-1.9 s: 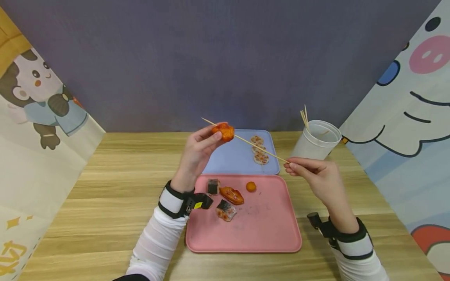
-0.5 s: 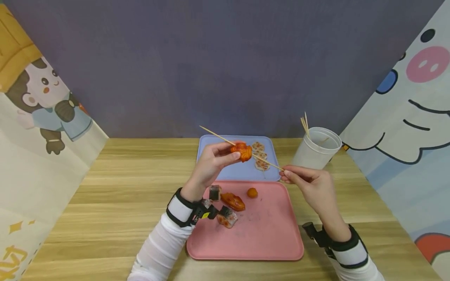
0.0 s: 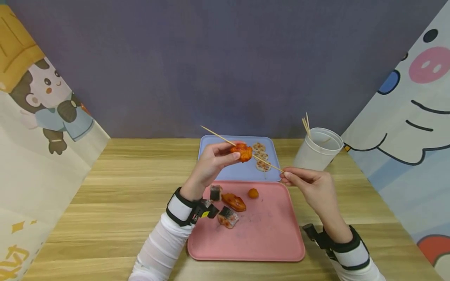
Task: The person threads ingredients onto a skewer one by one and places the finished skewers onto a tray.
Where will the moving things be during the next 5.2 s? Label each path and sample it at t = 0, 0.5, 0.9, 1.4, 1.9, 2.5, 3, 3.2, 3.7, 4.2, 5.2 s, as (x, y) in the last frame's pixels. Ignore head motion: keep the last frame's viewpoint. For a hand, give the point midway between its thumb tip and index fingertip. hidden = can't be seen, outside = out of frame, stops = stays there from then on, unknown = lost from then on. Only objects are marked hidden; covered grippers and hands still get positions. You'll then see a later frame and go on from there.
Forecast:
wooden skewer: (245, 151) (245, 151) (244, 152) (241, 150) (243, 150) (244, 148) (267, 147) (276, 148) (283, 148) (283, 148) (278, 148)
rounded orange chicken piece: (242, 152) (241, 152) (248, 157) (258, 165) (260, 165) (262, 165) (285, 163) (293, 164) (299, 164) (299, 164) (293, 164)
left hand: (243, 151) (243, 152) (250, 155) (257, 161) (262, 163) (262, 163) (240, 188) (239, 194) (239, 203) (238, 206) (242, 202)
right hand: (288, 172) (286, 173) (285, 174) (281, 175) (281, 176) (282, 176) (306, 174) (312, 173) (318, 173) (318, 172) (313, 173)

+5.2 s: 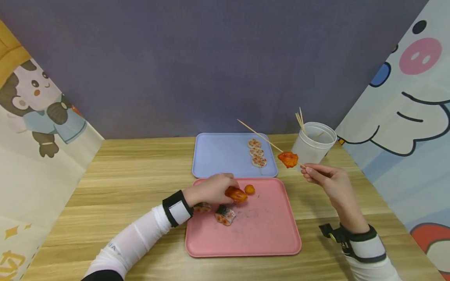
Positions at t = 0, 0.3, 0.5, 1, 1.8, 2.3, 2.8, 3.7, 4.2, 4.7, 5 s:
wooden skewer: (272, 144) (267, 143) (265, 141) (262, 135) (255, 129) (253, 135) (248, 142) stops
rounded orange chicken piece: (288, 159) (283, 158) (282, 156) (280, 151) (275, 145) (275, 150) (271, 156) stops
long orange chicken wing: (236, 194) (237, 185) (234, 175) (227, 158) (211, 132) (191, 120) (183, 117) (183, 118) (185, 118) (188, 119) (189, 119)
left hand: (238, 199) (239, 187) (238, 179) (231, 160) (213, 132) (193, 117) (183, 113) (184, 113) (186, 113) (190, 114) (191, 115)
right hand: (307, 168) (304, 166) (303, 165) (298, 159) (295, 152) (295, 155) (292, 161) (290, 162) unknown

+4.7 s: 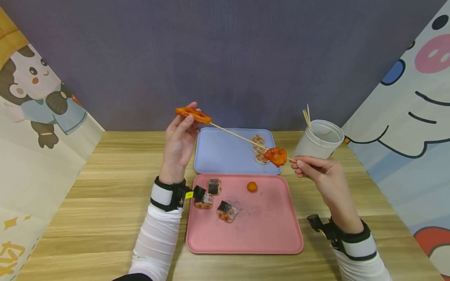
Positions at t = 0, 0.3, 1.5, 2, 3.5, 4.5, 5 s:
wooden skewer: (252, 142) (253, 142) (248, 143) (244, 144) (251, 150) (283, 147) (288, 144)
rounded orange chicken piece: (276, 157) (277, 156) (269, 159) (265, 161) (269, 165) (298, 162) (303, 161)
long orange chicken wing: (193, 116) (195, 115) (221, 128) (234, 137) (245, 146) (278, 142) (283, 140)
left hand: (194, 109) (195, 110) (226, 126) (239, 134) (247, 148) (256, 186) (254, 189)
right hand: (298, 162) (298, 162) (290, 168) (288, 170) (289, 175) (318, 173) (322, 171)

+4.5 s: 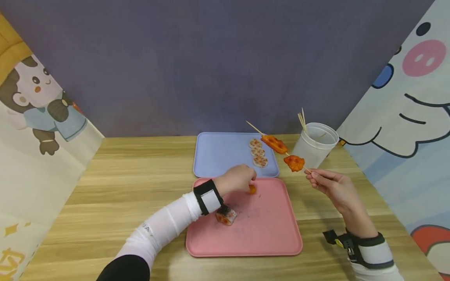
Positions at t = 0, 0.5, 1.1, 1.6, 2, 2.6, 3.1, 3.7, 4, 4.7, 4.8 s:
wooden skewer: (279, 148) (284, 146) (284, 146) (285, 145) (279, 143) (271, 140) (266, 144) (260, 151) stops
rounded orange chicken piece: (295, 163) (299, 162) (299, 161) (300, 160) (295, 159) (287, 155) (284, 159) (281, 166) stops
long orange chicken wing: (274, 144) (279, 142) (279, 142) (280, 141) (274, 139) (265, 136) (261, 140) (255, 148) stops
small orange ball: (251, 190) (253, 190) (252, 190) (251, 187) (243, 170) (226, 141) (221, 133) (205, 123) (206, 123) (211, 126) (213, 126)
left hand: (254, 188) (252, 191) (252, 190) (255, 190) (248, 174) (232, 142) (224, 132) (208, 123) (209, 123) (214, 126) (215, 126)
right hand: (314, 173) (317, 171) (319, 171) (320, 171) (315, 168) (307, 164) (304, 168) (302, 174) stops

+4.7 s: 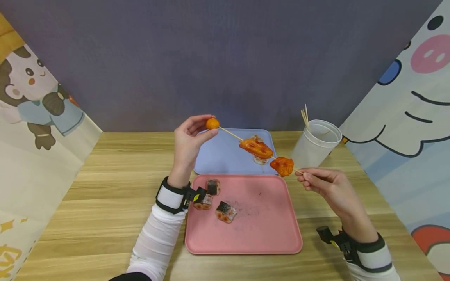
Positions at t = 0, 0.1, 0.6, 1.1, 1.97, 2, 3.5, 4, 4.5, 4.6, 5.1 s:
wooden skewer: (260, 150) (260, 150) (261, 151) (261, 151) (260, 156) (260, 156) (251, 162) (254, 153) (251, 148) (249, 149) (245, 153)
rounded orange chicken piece: (282, 166) (282, 166) (282, 167) (282, 167) (280, 171) (281, 171) (259, 179) (257, 164) (253, 157) (251, 158) (246, 160)
long orange chicken wing: (256, 148) (256, 148) (256, 149) (256, 150) (255, 153) (255, 152) (244, 152) (250, 141) (248, 138) (246, 139) (243, 145)
small orange ball: (212, 123) (214, 124) (220, 127) (222, 129) (227, 134) (227, 133) (232, 132) (243, 123) (245, 125) (244, 127) (242, 134)
left hand: (215, 123) (216, 123) (219, 123) (220, 127) (226, 132) (226, 132) (230, 130) (197, 136) (175, 148) (170, 149) (146, 157)
right hand: (304, 175) (305, 174) (304, 175) (305, 175) (301, 179) (300, 179) (274, 196) (266, 181) (258, 170) (256, 169) (252, 170)

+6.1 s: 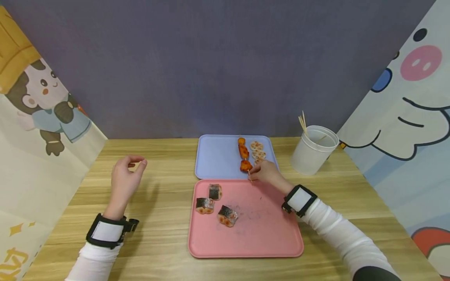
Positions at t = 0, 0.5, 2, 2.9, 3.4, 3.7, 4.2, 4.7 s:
wooden skewer: hidden hidden hidden (326, 138) (339, 136) (339, 137) (312, 142) (268, 155)
left hand: (143, 160) (143, 160) (190, 142) (188, 138) (193, 134) (198, 133) (215, 133) (236, 145)
right hand: (251, 177) (251, 177) (327, 134) (340, 131) (362, 130) (373, 135) (341, 137) (301, 144)

